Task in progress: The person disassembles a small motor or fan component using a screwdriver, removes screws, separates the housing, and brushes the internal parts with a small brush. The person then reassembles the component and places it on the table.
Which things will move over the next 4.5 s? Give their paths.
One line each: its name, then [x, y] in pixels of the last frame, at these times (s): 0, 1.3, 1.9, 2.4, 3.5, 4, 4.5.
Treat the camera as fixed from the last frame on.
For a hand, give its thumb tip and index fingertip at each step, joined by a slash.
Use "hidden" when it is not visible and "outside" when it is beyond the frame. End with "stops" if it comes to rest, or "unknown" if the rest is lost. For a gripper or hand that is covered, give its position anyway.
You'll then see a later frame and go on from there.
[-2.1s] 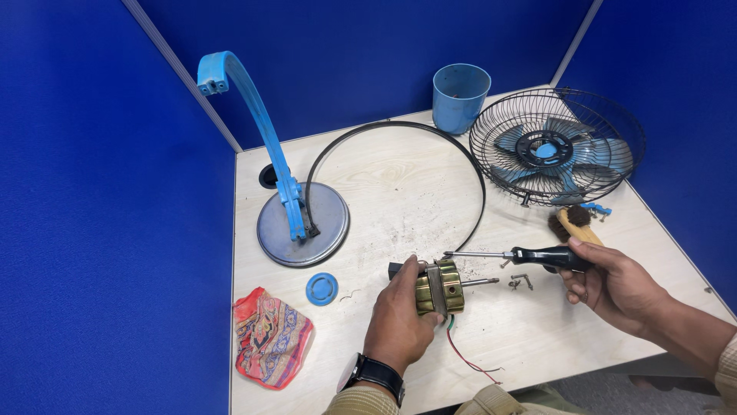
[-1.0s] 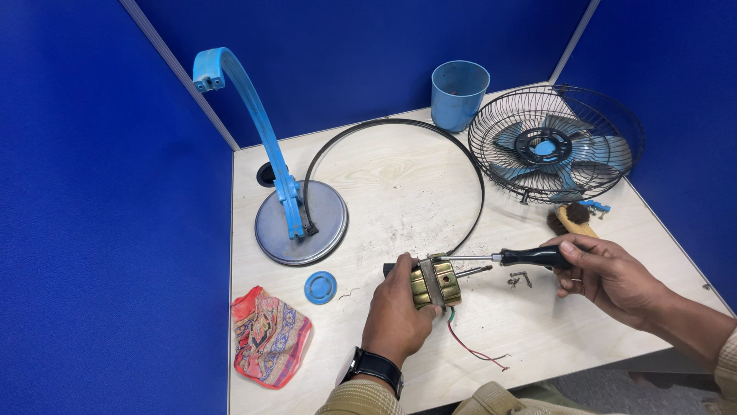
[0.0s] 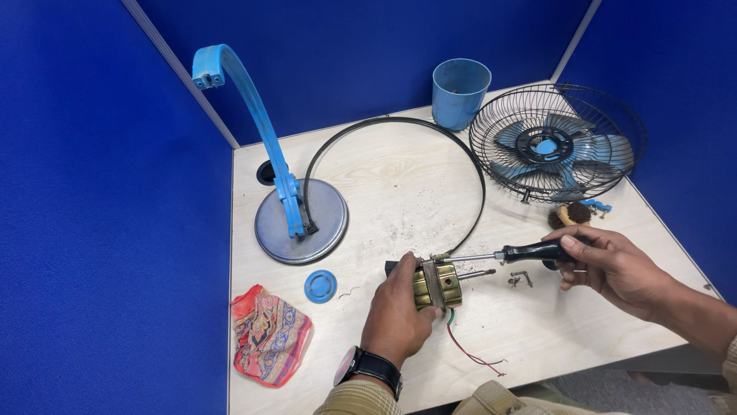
right hand: [566, 235]/[548, 248] [563, 208]/[541, 222] [562, 219]/[549, 240] [560, 218]/[546, 229] [557, 226]/[548, 230] [563, 226]/[554, 226] [560, 232]/[553, 231]

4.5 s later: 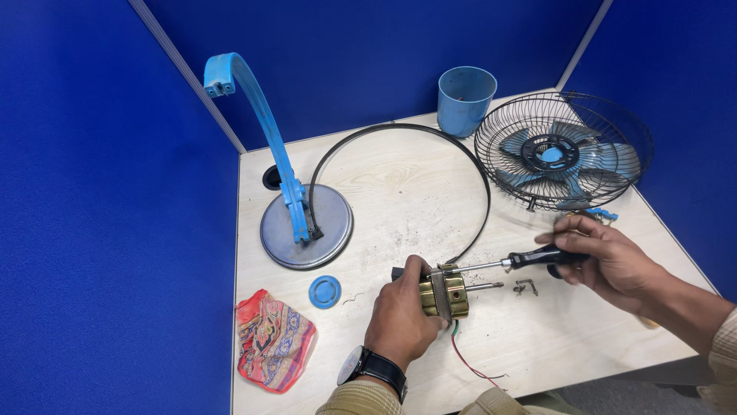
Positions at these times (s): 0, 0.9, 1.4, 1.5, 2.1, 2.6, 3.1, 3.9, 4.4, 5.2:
black-handled screwdriver: [517, 261] [518, 259] [527, 266] [535, 252] [530, 237] [511, 232] stops
small motor housing screw: hidden hidden hidden hidden hidden hidden [454, 260] [440, 261] [442, 262] [438, 271]
left hand: [447, 327]/[428, 278] [446, 325]/[428, 279] [445, 325]/[429, 277] [445, 324]/[430, 276] [449, 327]/[431, 278] [448, 325]/[429, 278] [452, 324]/[428, 277] [428, 267]/[424, 270] [419, 268]/[416, 267] [432, 265]/[432, 268]
right hand: [566, 238]/[560, 237] [572, 219]/[540, 230] [562, 243]/[549, 253] [575, 240]/[558, 250] [568, 249]/[561, 239] [502, 252]/[509, 245] [470, 274]/[472, 269] [445, 267]/[450, 267] [445, 266]/[449, 267] [442, 274]/[446, 267]

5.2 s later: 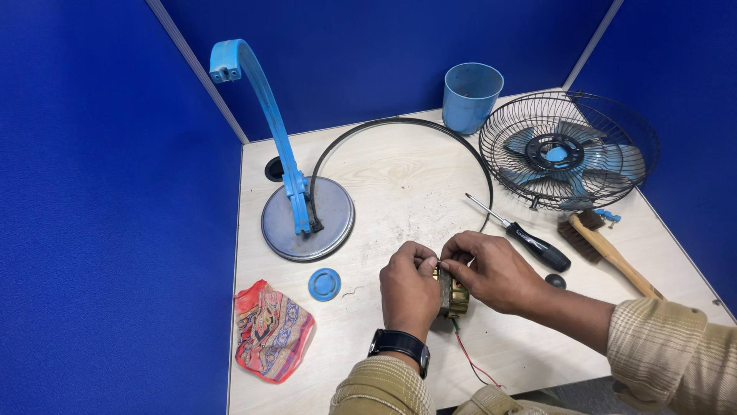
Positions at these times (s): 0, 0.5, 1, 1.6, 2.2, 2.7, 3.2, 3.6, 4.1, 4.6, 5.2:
small motor housing screw: [439, 264] [440, 262] [440, 258] [436, 256] [434, 254] [431, 255] [432, 251] [433, 253] [433, 250] [446, 253] [450, 247]
left hand: [433, 258]/[433, 261] [434, 260]/[434, 260] [431, 257]/[432, 258] [433, 262]/[434, 262] [433, 258]/[432, 259] [425, 256]/[424, 257] [422, 251]/[420, 252] [424, 254]/[422, 256] [426, 248]/[424, 249] [437, 250]/[435, 250] [440, 242]/[438, 246]
right hand: [442, 268]/[446, 260] [443, 264]/[447, 262] [445, 258]/[441, 259] [440, 258]/[439, 254] [439, 252]/[437, 255] [437, 253]/[432, 256] [439, 248]/[434, 263] [437, 247]/[432, 259] [440, 243]/[433, 256] [449, 236]/[444, 255] [458, 241]/[449, 260]

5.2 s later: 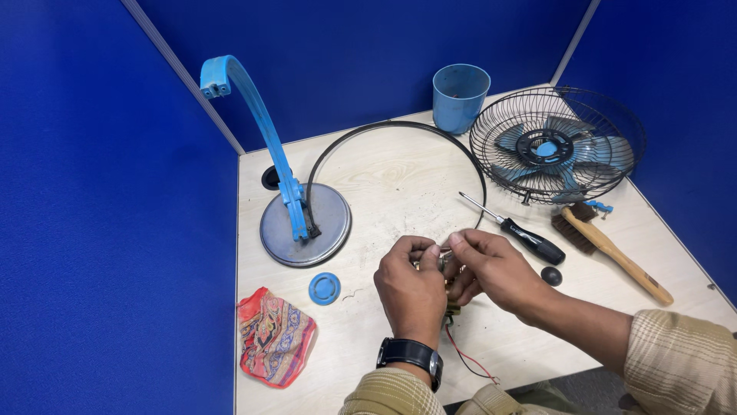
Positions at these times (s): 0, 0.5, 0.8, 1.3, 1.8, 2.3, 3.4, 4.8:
brass-colored fan motor: [449, 286] [450, 281] [454, 278] [437, 284] [438, 283] [440, 289] [435, 301] [429, 301]
small motor housing screw: [446, 250] [454, 250] [456, 245] [476, 256] [542, 269] hidden hidden hidden
left hand: [435, 246]/[433, 250] [446, 250]/[444, 254] [453, 251]/[452, 257] [472, 259]/[463, 253] [434, 273]/[413, 255] [416, 263]/[406, 276] [429, 297]/[403, 308] [440, 307]/[413, 282]
right hand: [453, 244]/[446, 263] [456, 235]/[455, 267] [464, 237]/[464, 258] [483, 244]/[487, 274] [550, 287]/[556, 279] [469, 306]/[472, 262] [459, 320]/[453, 273] [557, 219]/[539, 227]

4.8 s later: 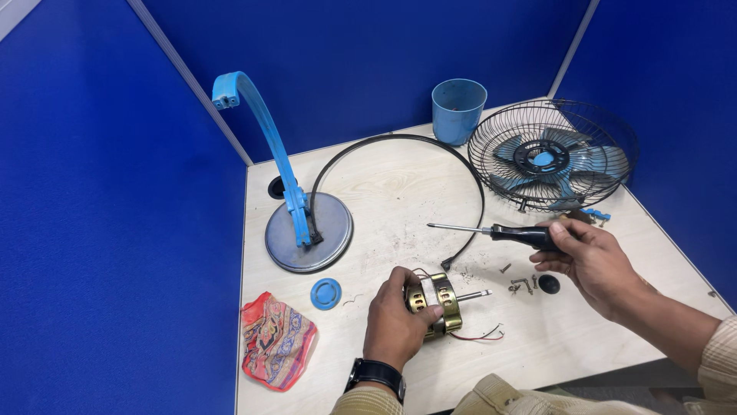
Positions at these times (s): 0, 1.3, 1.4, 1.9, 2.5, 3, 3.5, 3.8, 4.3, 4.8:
black-handled screwdriver: [502, 233] [509, 278] [509, 278] [507, 279] [507, 279] [508, 271] [507, 261] [510, 272] stops
right hand: [556, 226]/[539, 234] [560, 260]/[538, 273] [558, 261]/[537, 275] [558, 263]/[538, 277] [559, 264]/[538, 273] [561, 248]/[538, 257] [552, 237]/[543, 237] [555, 252]/[548, 256] [554, 261]/[548, 265] [559, 267]/[559, 262]

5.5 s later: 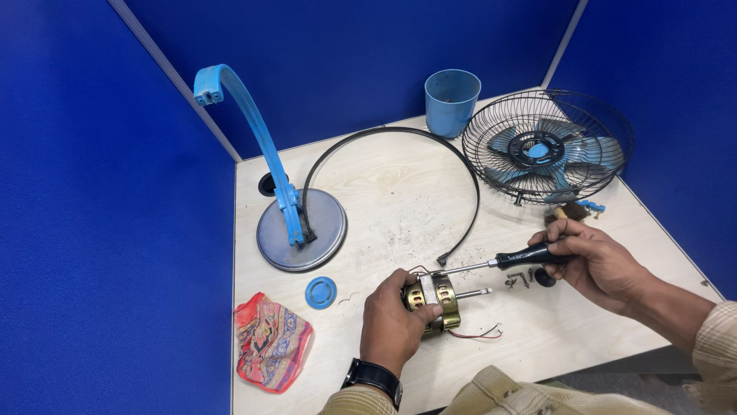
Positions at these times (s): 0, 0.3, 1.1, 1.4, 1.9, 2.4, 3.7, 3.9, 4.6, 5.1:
right hand: [554, 245]/[556, 240] [550, 243]/[548, 246] [541, 234]/[538, 259] [551, 242]/[546, 242] [543, 226]/[535, 236] [552, 231]/[545, 232] [547, 227]/[538, 234] [547, 233]/[540, 231] [552, 232]/[542, 232] [546, 222]/[537, 222]

